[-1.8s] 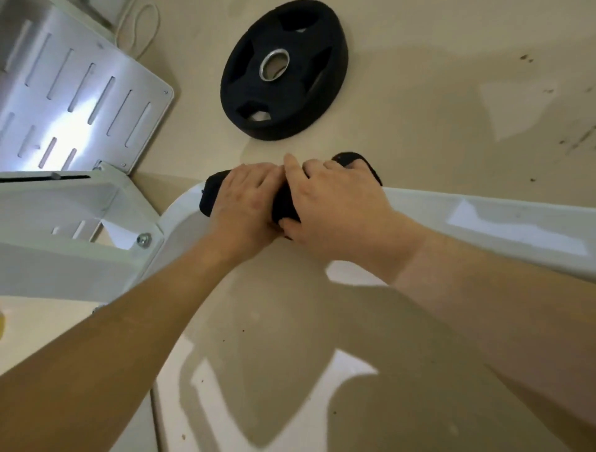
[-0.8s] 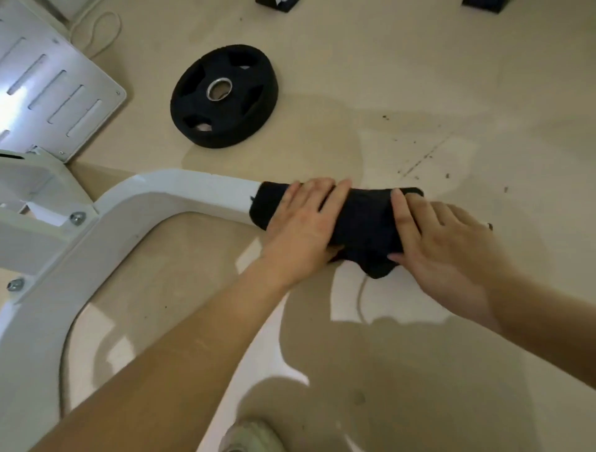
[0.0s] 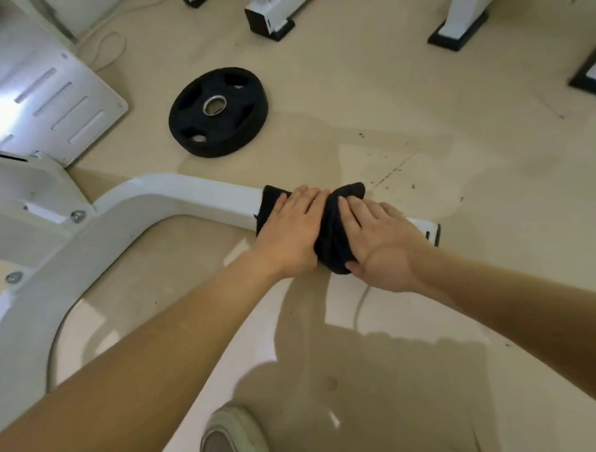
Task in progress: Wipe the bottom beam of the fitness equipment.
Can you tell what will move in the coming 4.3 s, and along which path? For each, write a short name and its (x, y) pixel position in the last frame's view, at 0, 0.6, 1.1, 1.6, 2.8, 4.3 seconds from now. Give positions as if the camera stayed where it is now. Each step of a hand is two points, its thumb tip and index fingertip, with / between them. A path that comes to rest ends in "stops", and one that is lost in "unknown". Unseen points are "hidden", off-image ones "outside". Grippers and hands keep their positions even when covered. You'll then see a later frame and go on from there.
black cleaning cloth: (332, 228) (243, 210) (178, 194) (310, 221) (311, 225) (282, 215)
left hand: (318, 244)/(323, 185) (243, 217)/(239, 184) (175, 210)/(157, 177) (311, 229)/(301, 191) (290, 231)/(294, 182) (281, 227)/(272, 192)
right hand: (345, 257)/(343, 195) (250, 218)/(251, 173) (209, 195)/(203, 171) (323, 224)/(313, 183) (330, 242)/(325, 194) (299, 233)/(302, 217)

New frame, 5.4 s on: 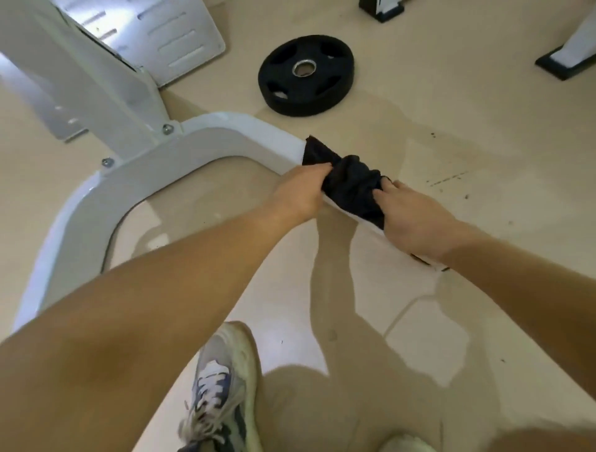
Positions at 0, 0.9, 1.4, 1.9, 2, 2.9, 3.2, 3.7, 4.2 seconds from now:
black cleaning cloth: (350, 185) (15, 446) outside outside outside (7, 421) (22, 420) (38, 353) (74, 275)
left hand: (323, 187)/(336, 179) outside outside outside outside (30, 414)/outside outside (6, 390)/outside (32, 328)/(7, 317)
right hand: (386, 215)/(377, 202) (68, 323)/(80, 332) (25, 413)/(34, 407) outside outside outside (42, 421)/outside (14, 381)/(14, 364) (20, 272)/(50, 263)

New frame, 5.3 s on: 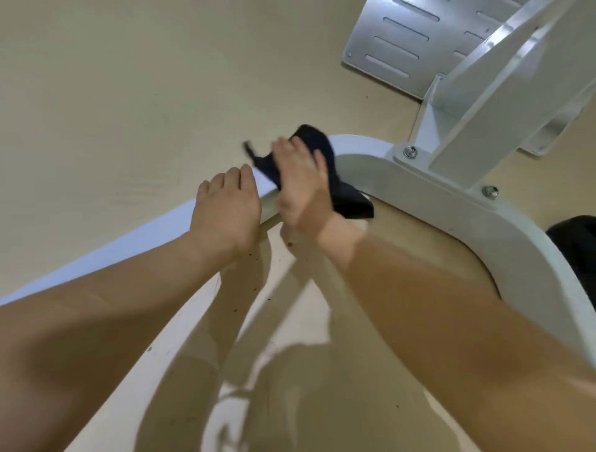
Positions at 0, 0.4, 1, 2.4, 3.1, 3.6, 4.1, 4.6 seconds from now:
black cleaning cloth: (319, 172) (343, 162) (237, 259) (151, 293) (190, 282) (216, 287) (284, 246) (330, 194)
left hand: (238, 219)/(239, 173) (247, 219)/(255, 196) (166, 305)/(199, 268) (114, 322)/(137, 284) (124, 296)/(176, 254) (204, 266)/(221, 255) (257, 224)/(262, 224) (301, 166)/(321, 174)
right hand: (290, 181)/(280, 137) (358, 175)/(354, 150) (269, 232)/(287, 214) (150, 281)/(146, 274) (199, 267)/(203, 248) (244, 281)/(222, 234) (394, 307)/(361, 267) (306, 244)/(303, 225)

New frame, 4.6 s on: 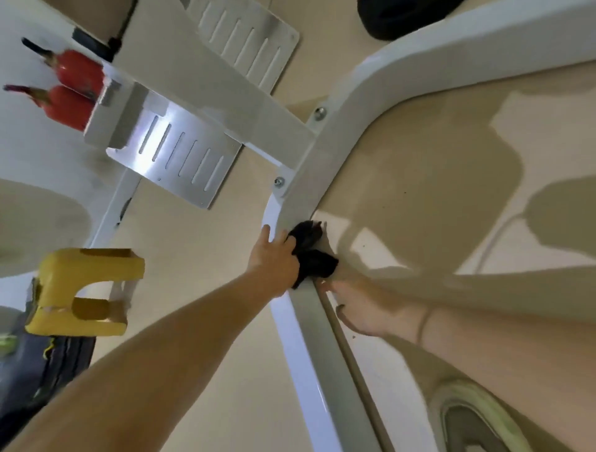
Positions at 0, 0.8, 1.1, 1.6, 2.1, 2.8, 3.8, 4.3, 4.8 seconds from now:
black cleaning cloth: (307, 253) (341, 165) (336, 164) (322, 167) (299, 128) (262, 153) (225, 72) (293, 132) (307, 122)
left hand: (280, 280)/(289, 259) (311, 189)/(316, 180) (311, 172)/(308, 172) (303, 195)/(312, 183) (283, 139)/(283, 121) (250, 123)/(260, 122) (213, 98)/(224, 41) (302, 151)/(316, 106) (314, 148)/(318, 103)
right hand: (342, 301)/(327, 296) (341, 199)/(344, 163) (329, 212)/(330, 175) (319, 194)/(328, 156) (297, 161)/(293, 119) (268, 145)/(265, 149) (261, 129)/(251, 78) (320, 157)/(321, 122) (319, 164)/(318, 117)

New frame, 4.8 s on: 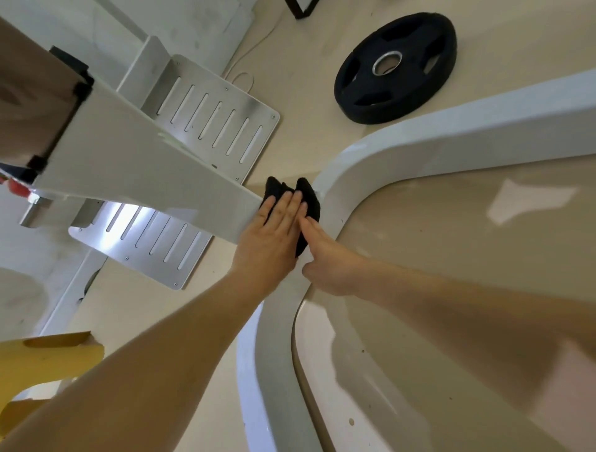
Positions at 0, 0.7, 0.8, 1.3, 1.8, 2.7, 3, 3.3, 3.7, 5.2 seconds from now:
black cleaning cloth: (291, 212) (347, 198) (337, 211) (420, 170) (442, 163) outside (513, 150) outside (580, 131) outside
left hand: (299, 239)/(302, 194) (359, 213)/(336, 152) (328, 221)/(319, 169) (427, 151)/(431, 108) (455, 140)/(445, 103) outside (488, 156)/(491, 92) outside (556, 132)/(567, 59) outside
right hand: (306, 261)/(303, 208) (365, 190)/(348, 145) (359, 202)/(338, 162) (430, 162)/(423, 91) (466, 154)/(460, 78) outside (536, 121)/(536, 85) outside (594, 132)/outside outside

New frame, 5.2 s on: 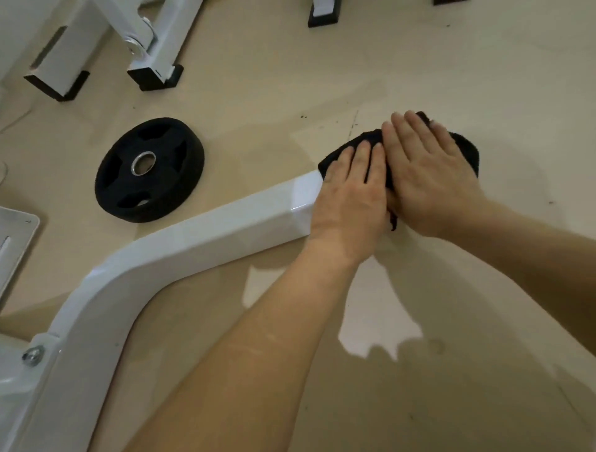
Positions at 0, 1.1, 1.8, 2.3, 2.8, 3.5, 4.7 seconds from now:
black cleaning cloth: (391, 163) (372, 216) (153, 284) outside outside outside hidden
left hand: (379, 197)/(371, 143) (312, 242)/(320, 234) (114, 303)/(119, 305) outside outside outside unknown
right hand: (375, 172)/(391, 126) (333, 240)/(338, 219) (126, 313)/(134, 293) outside outside outside unknown

